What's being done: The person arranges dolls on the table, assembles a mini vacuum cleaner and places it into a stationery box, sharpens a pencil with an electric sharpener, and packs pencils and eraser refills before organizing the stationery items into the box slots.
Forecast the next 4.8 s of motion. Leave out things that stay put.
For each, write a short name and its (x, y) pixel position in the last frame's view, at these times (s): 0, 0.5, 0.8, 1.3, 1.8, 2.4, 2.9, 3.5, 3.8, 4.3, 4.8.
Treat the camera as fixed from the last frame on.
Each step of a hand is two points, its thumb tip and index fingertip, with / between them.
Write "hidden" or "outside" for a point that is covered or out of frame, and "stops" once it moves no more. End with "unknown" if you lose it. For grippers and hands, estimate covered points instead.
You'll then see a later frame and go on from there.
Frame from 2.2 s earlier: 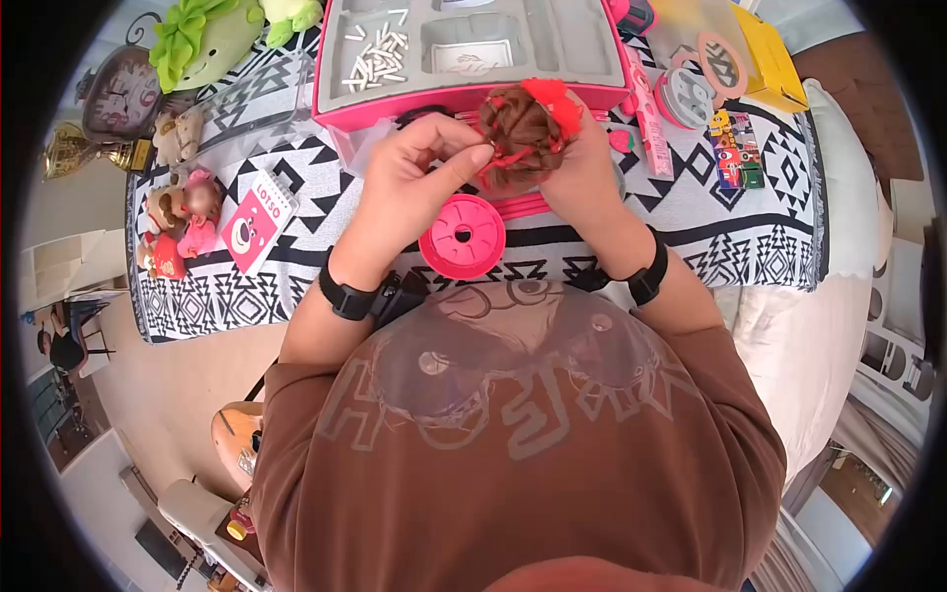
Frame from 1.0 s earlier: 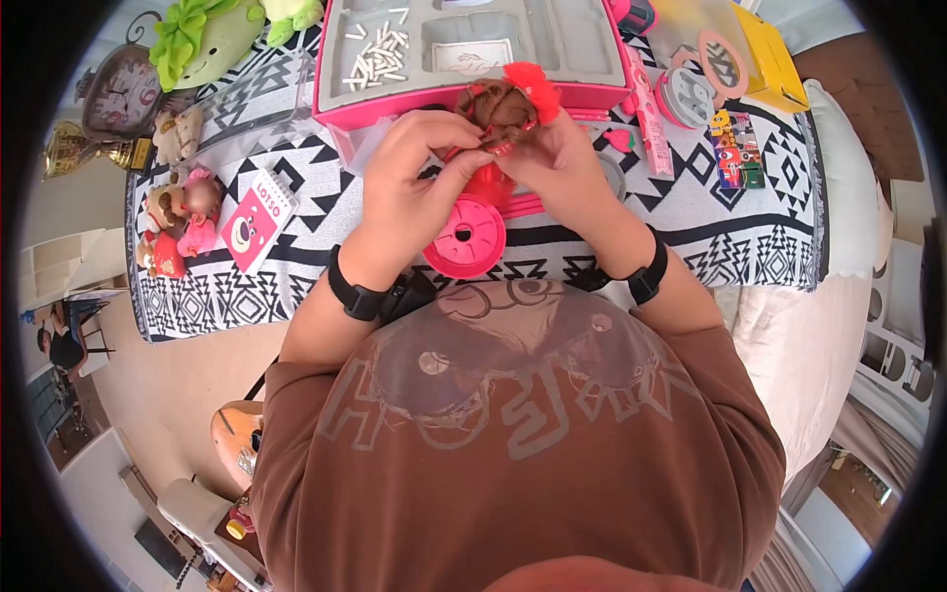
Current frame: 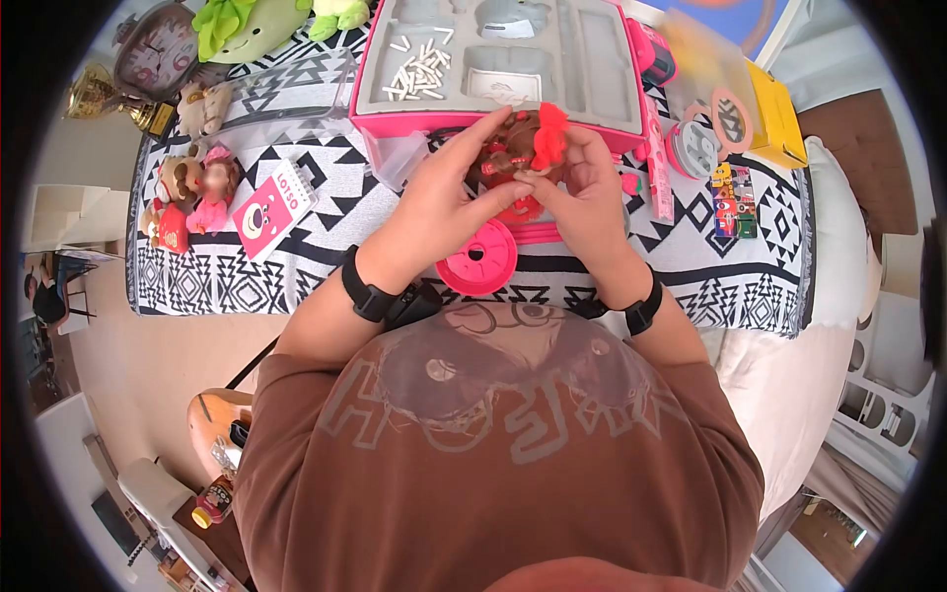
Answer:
doll with red dress and red bow: (516, 160) (514, 163) (493, 143) (521, 193) (525, 191) (287, 60) (324, 78) stops
left hand: (527, 198)/(506, 108) (519, 198)/(514, 111) (493, 168)/(511, 124) (527, 221)/(537, 165) (535, 219)/(535, 139) (282, 59)/(262, 21) (308, 81)/(301, 53) (319, 76)/(294, 53) (329, 71)/(310, 62) (233, 89)/(207, 78) (236, 187)/(214, 182)
right hand: (522, 180)/(543, 128) (522, 186)/(546, 104) (551, 175)/(560, 102) (530, 199)/(536, 142) (530, 216)/(538, 148) (548, 193)/(557, 136) (541, 193)/(544, 143) (536, 198)/(539, 150) (531, 200)/(534, 154) (525, 197)/(526, 155) (525, 195)/(522, 159)

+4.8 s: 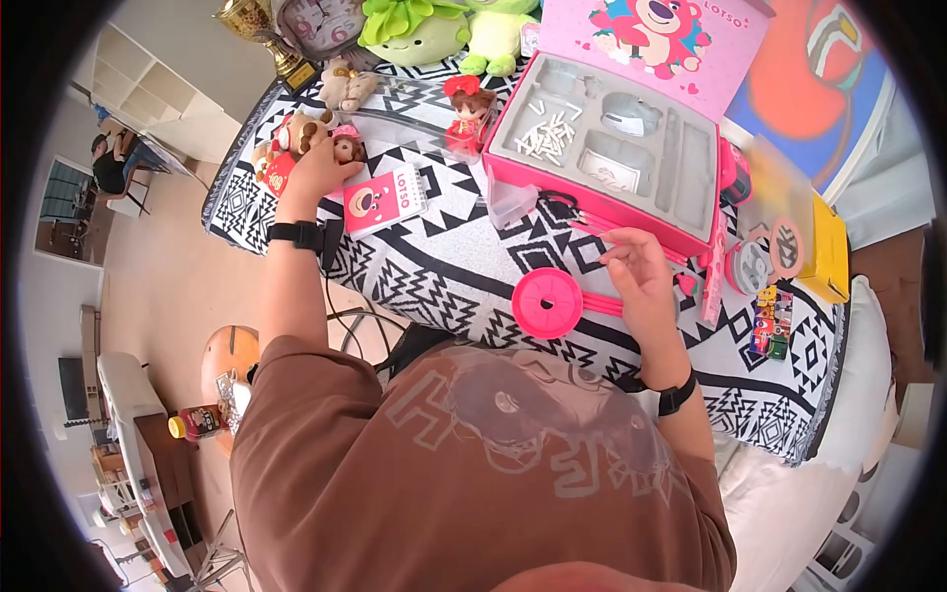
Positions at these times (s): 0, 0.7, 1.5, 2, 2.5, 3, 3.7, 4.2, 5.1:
doll with pink dress and pink bow: (340, 151) (395, 123) (601, 239) (589, 243) (579, 250) (617, 269) (603, 275) stops
left hand: (357, 167)/(337, 153) (357, 106)/(394, 90) (573, 216)/(604, 206) (563, 195)/(599, 212) (566, 209)/(592, 219) (581, 269)/(612, 261) (583, 240)/(590, 238) (591, 262)/(594, 242) (591, 277)/(591, 268)
right hand: (606, 264)/(612, 235) (602, 266)/(607, 238) (639, 256)/(643, 219) (614, 271)/(617, 247) (598, 284)/(602, 265) (655, 239)/(639, 240) (607, 265)/(605, 260) (591, 280)/(600, 271) (591, 282)/(608, 242)

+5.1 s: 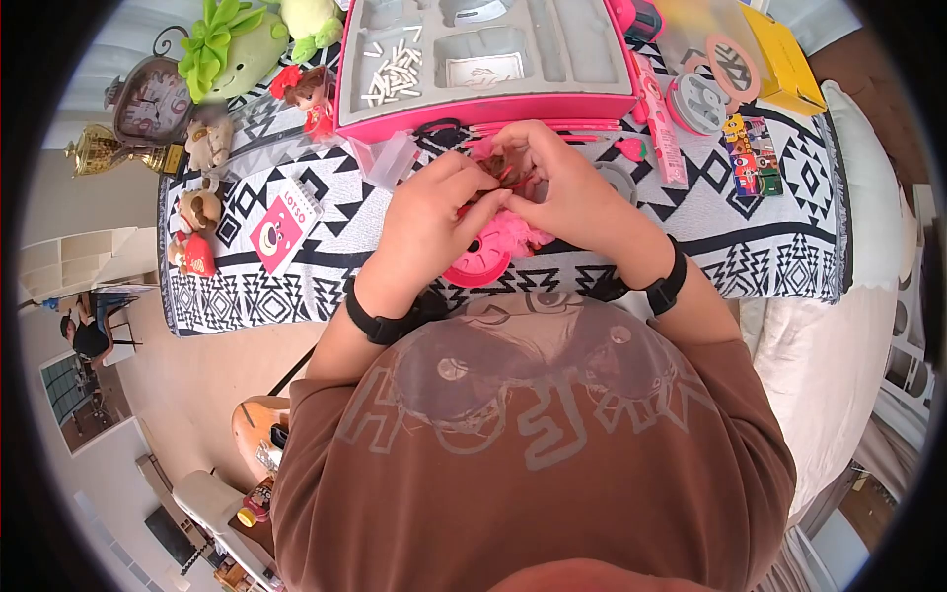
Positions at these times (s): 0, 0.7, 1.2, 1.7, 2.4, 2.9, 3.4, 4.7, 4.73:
doll with pink dress and pink bow: (507, 195) (509, 198) (500, 188) (512, 182) (514, 181) (528, 158) (483, 168) (273, 121) (273, 121)
left hand: (498, 198)/(492, 188) (487, 216)/(499, 198) (459, 185)/(468, 150) (478, 179)/(482, 137) (516, 188)/(506, 116) (519, 167)/(494, 88) (500, 187)/(469, 99) (274, 118)/(245, 100) (274, 119)/(247, 101)
right hand: (503, 202)/(499, 149) (515, 189)/(523, 180) (494, 215)/(519, 179) (495, 200)/(532, 168) (540, 129)/(512, 129) (552, 131)/(514, 117) (533, 137)/(494, 114) (528, 134)/(490, 145) (528, 134)/(490, 145)

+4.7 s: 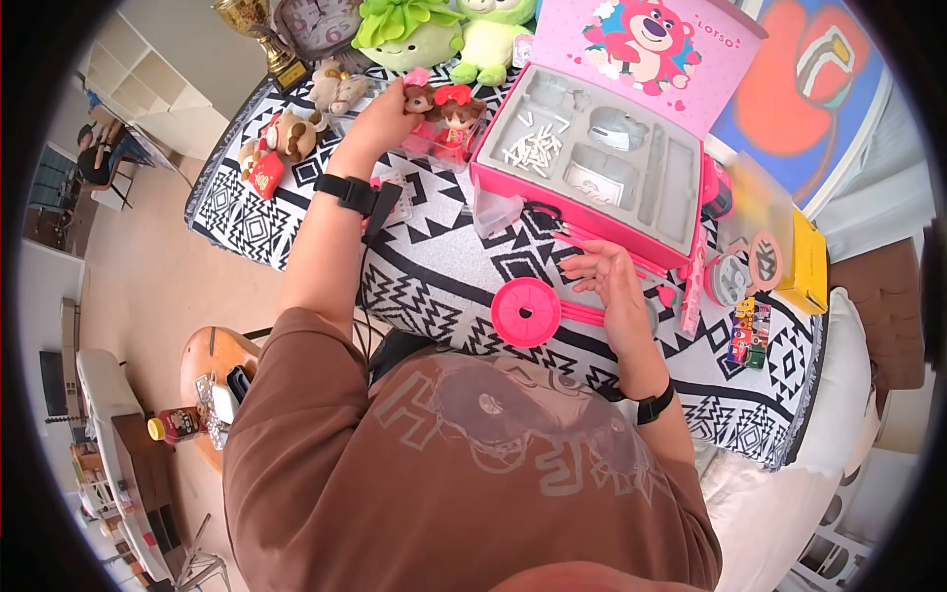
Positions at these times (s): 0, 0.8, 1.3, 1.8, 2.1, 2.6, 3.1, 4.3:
red and white horse plush: (262, 169) (262, 169) (257, 170) (247, 121) (320, 78) (378, 98) (385, 100) (386, 102)
brown horse plush with dark mane: (291, 136) (291, 136) (291, 136) (291, 136) (291, 136) (291, 136) (291, 136) (258, 117)
left hand: (421, 115)/(406, 82) (366, 93)/(329, 68) (255, 151)/(244, 159) (233, 121)/(239, 115) (319, 77)/(289, 86) (381, 105)/(354, 77) (392, 109)/(367, 80) (270, 103)/(240, 122)

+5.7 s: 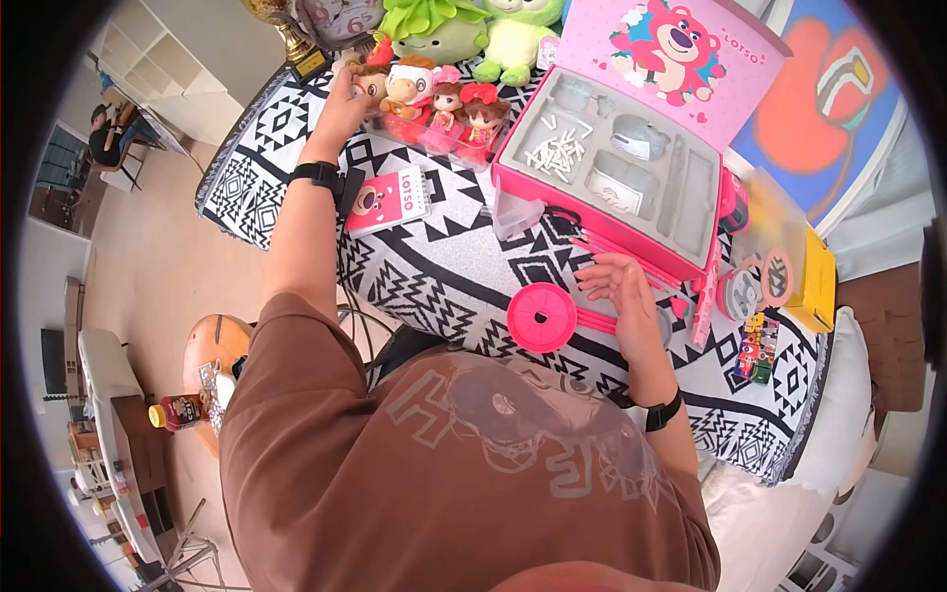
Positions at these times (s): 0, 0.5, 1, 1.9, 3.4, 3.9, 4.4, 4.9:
small beige plush animal: (346, 64) (346, 64) (341, 64) (322, 95) (332, 100) stops
round pink vacuum base: (542, 317) (542, 317) (542, 317) (542, 317) (552, 320) (549, 320) (598, 300) (608, 282)
left hand: (371, 92)/(363, 71) (330, 72)/(326, 79) (342, 82)/(345, 87) (299, 105)/(316, 97) (550, 333)/(585, 294) (555, 331)/(580, 300) (618, 278)/(624, 269) (613, 258)/(625, 254)

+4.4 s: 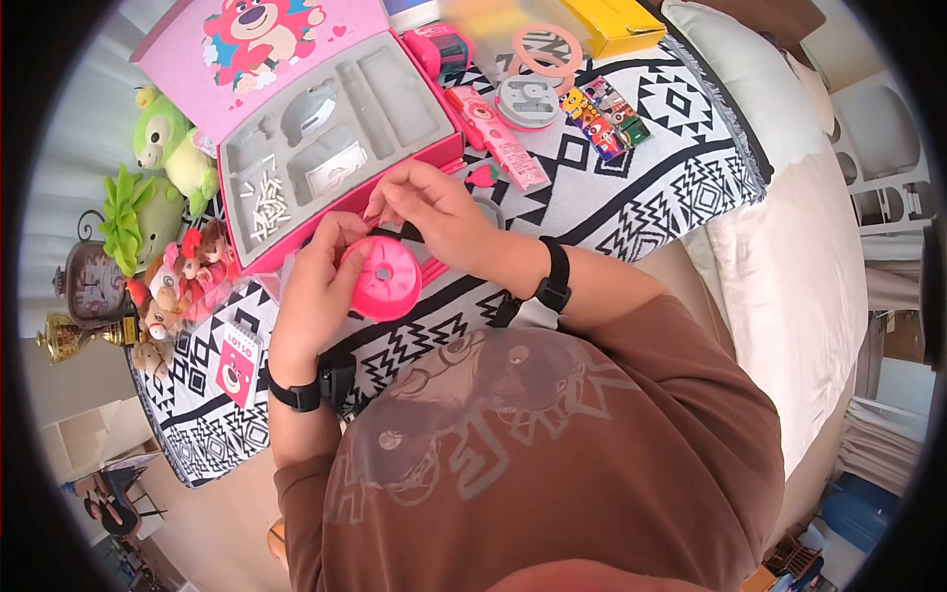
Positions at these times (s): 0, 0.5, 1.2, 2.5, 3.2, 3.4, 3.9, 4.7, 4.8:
round pink vacuum base: (382, 277) (385, 247) stops
round gray vacuum filter: (487, 215) (482, 217) (475, 220) (348, 248) (350, 243) (351, 243) stops
pink electric pencil sharpener: (440, 52) (440, 52) (440, 52) (440, 52) (440, 52) (440, 52) (436, 42) (315, 145) (313, 151)
left hand: (369, 248)/(365, 236) (363, 230)/(370, 213) (366, 234)/(370, 219) (377, 271)/(319, 208) (371, 267)/(322, 203) stops
right hand: (391, 191)/(375, 201) (400, 173)/(390, 175) (476, 242)/(457, 186) (463, 101)/(493, 56) (425, 60)/(463, 30) (410, 54)/(449, 27) (421, 52)/(466, 31) (323, 147)/(323, 101) (326, 157)/(319, 110)

